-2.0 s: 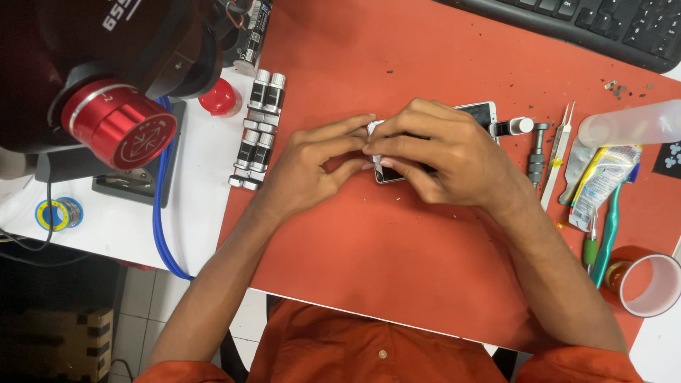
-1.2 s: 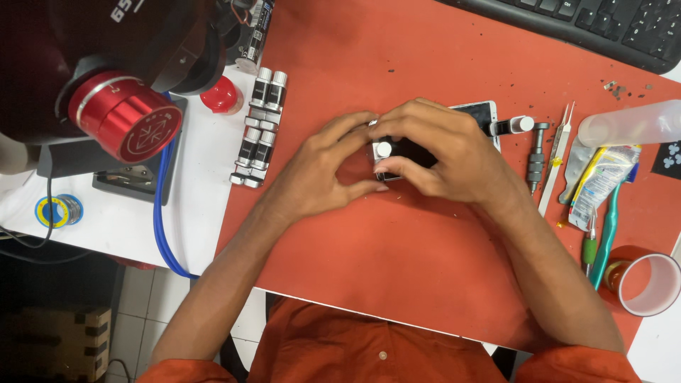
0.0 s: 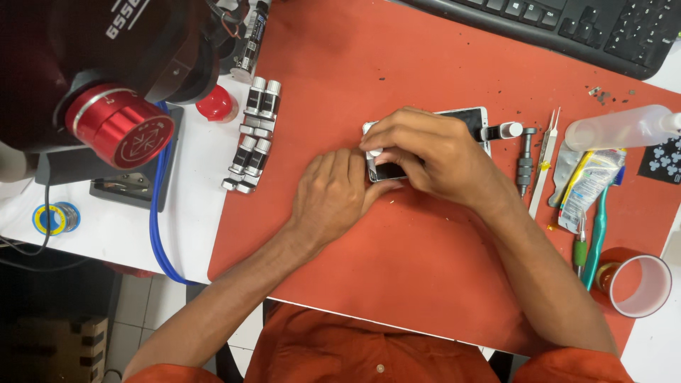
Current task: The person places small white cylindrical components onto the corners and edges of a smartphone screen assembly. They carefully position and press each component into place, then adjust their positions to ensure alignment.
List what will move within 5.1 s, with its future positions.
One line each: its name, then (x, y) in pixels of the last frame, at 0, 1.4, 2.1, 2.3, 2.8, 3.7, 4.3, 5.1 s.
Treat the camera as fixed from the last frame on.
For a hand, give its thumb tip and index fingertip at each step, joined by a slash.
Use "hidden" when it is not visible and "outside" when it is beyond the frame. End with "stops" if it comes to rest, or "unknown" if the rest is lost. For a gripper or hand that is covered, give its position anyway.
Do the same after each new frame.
silver and black screw clamp: (499, 132) (499, 132) (504, 133) (509, 139) (510, 142) (507, 157) (499, 157) (502, 159)
left hand: (402, 183)/(358, 167) (387, 186)/(373, 125) (396, 192)/(384, 101) (441, 193)/(436, 116) (472, 180)/(479, 116) (476, 188)/(513, 126) (480, 191)/(504, 148) (486, 192)/(505, 144)
right hand: (376, 147)/(369, 148) (364, 159)/(367, 149) (493, 155)/(489, 123) (500, 147)/(501, 127) (503, 144)/(511, 131) (499, 165)/(511, 149) (498, 178)/(523, 134) (492, 180)/(531, 137)

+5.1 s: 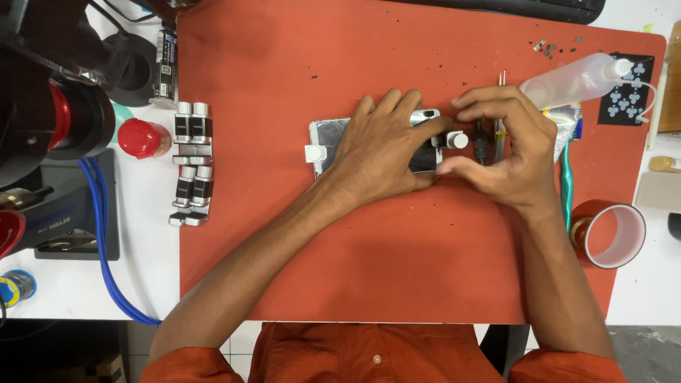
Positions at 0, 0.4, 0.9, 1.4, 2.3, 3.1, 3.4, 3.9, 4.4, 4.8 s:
left hand: (441, 176)/(449, 123) (436, 174)/(441, 122) (434, 175)/(422, 107) (433, 191)/(418, 92) (420, 180)/(419, 108) (421, 178)/(418, 108) (422, 178)/(418, 108) (420, 178)/(419, 108) (420, 179)/(419, 111) (411, 179)/(420, 111)
right hand: (433, 169)/(465, 116) (443, 140)/(461, 125) (436, 147)/(453, 120) (448, 144)/(451, 115) (453, 134)/(446, 126) (455, 143)/(452, 113) (437, 161)/(457, 113) (462, 134)/(451, 125) (440, 140)/(450, 128) (441, 144)/(458, 123)

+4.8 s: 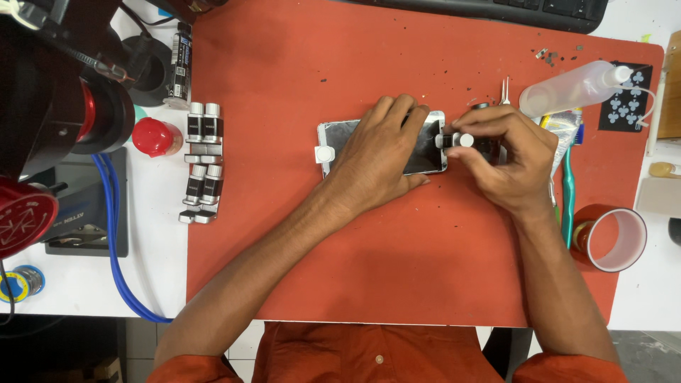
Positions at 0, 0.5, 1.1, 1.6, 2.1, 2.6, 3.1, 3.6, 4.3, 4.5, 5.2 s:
right hand: (448, 146)/(464, 127) (439, 160)/(474, 118) (456, 139)/(457, 128) (449, 143)/(463, 130) (436, 160)/(471, 116) (469, 142)/(455, 123) (451, 143)/(466, 132) (446, 150)/(467, 126) (441, 156)/(458, 109) (444, 145)/(451, 130) (468, 140)/(459, 130)

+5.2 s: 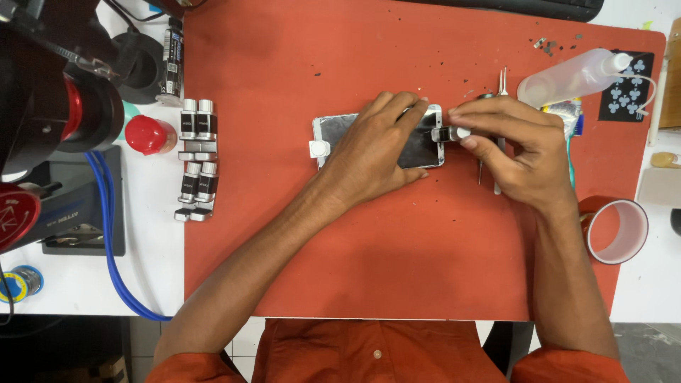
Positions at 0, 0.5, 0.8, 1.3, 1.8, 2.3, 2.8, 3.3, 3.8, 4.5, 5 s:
left hand: (425, 176)/(426, 101) (416, 176)/(426, 109) (417, 175)/(427, 108) (416, 178)/(428, 106) (426, 175)/(427, 102) (428, 180)/(426, 102) (434, 171)/(428, 105) (432, 172)/(426, 104) (431, 169)/(439, 110) (434, 168)/(446, 116) (434, 171)/(450, 116)
right hand: (464, 131)/(454, 122) (452, 134)/(455, 126) (448, 138)/(453, 113) (451, 136)/(451, 113) (461, 128)/(462, 122) (450, 124)/(467, 126) (459, 130)/(467, 110) (442, 138)/(461, 125) (452, 148)/(461, 127) (445, 137)/(462, 115) (444, 134)/(471, 122)

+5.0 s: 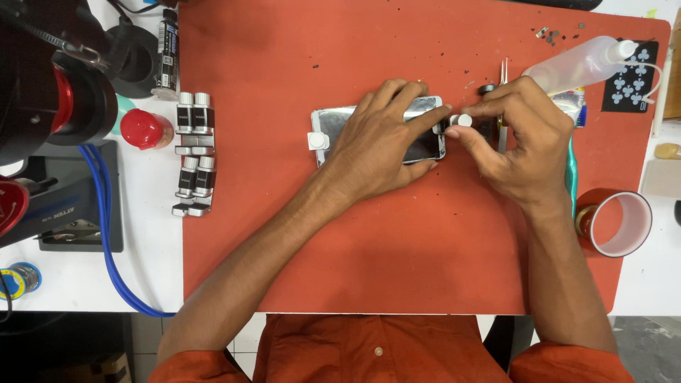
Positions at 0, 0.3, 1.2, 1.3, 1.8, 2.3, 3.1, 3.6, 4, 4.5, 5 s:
white smartphone with black screen: (379, 133) (379, 133) (378, 137) (378, 137) (376, 136) (386, 139) (514, 181) (514, 181) (514, 181) (514, 181) (375, 140)
silver and black screw clamp: (317, 140) (317, 140) (309, 119) (310, 121) (316, 141) (470, 154) (470, 154) (470, 154) (470, 154) (470, 154) (314, 156)
silver and black screw clamp: (452, 123) (452, 124) (450, 117) (450, 119) (450, 124) (584, 206) (584, 206) (584, 206) (584, 206) (584, 206) (446, 140)
silver and black screw clamp: (203, 185) (203, 185) (203, 185) (203, 185) (203, 185) (203, 185) (203, 185) (348, 141) (352, 189) (434, 202) (429, 186)
left hand: (435, 163)/(451, 106) (436, 163)/(447, 106) (435, 168)/(423, 140) (435, 170)/(428, 139) (431, 164)/(422, 122) (423, 156)/(432, 132) (343, 161)/(340, 157) (339, 161)/(352, 158) (332, 189)/(339, 177) (356, 75)/(366, 75) (371, 128)/(377, 116)
right hand: (445, 125)/(472, 113) (454, 119)/(460, 108) (460, 124)/(460, 99) (459, 124)/(459, 99) (453, 129)/(457, 115) (451, 149)/(473, 101) (367, 154)/(360, 136) (362, 148)/(351, 137) (357, 196)/(355, 179) (433, 210)/(435, 185) (436, 177)/(425, 172)

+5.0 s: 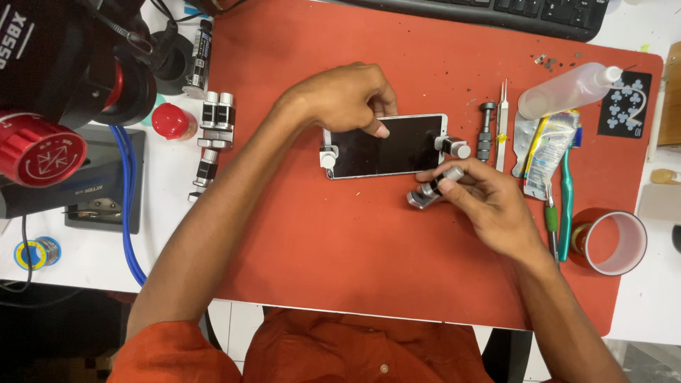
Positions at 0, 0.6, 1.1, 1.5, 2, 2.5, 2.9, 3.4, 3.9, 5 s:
white smartphone with black screen: (385, 146) (373, 154) stops
silver and black screw clamp: (328, 159) (384, 222) (384, 217) (376, 210) (360, 222) stops
silver and black screw clamp: (452, 147) (371, 89) stops
silver and black screw clamp: (434, 188) (438, 120) (424, 103) (409, 116) (405, 116) stops
silver and black screw clamp: (203, 174) (203, 174) (203, 174) (203, 174) (203, 174) (203, 174) (203, 174) (203, 174) (289, 149) (331, 150)
left hand: (382, 135)/(388, 125) (362, 168)/(352, 128) (362, 164)/(355, 92) (361, 167)/(363, 87) (366, 156)/(360, 87) (334, 159)/(330, 120) (327, 176)/(325, 159) (276, 175)/(280, 180) (284, 167)/(276, 157) (325, 163)/(322, 144)
right hand: (442, 181)/(431, 176) (438, 127)/(438, 106) (423, 104)/(426, 89) (398, 123)/(404, 106) (404, 115)/(408, 104) (375, 114)/(383, 99) (369, 143)/(372, 111) (306, 158)/(310, 155) (303, 162)/(286, 131) (401, 143)/(397, 117)

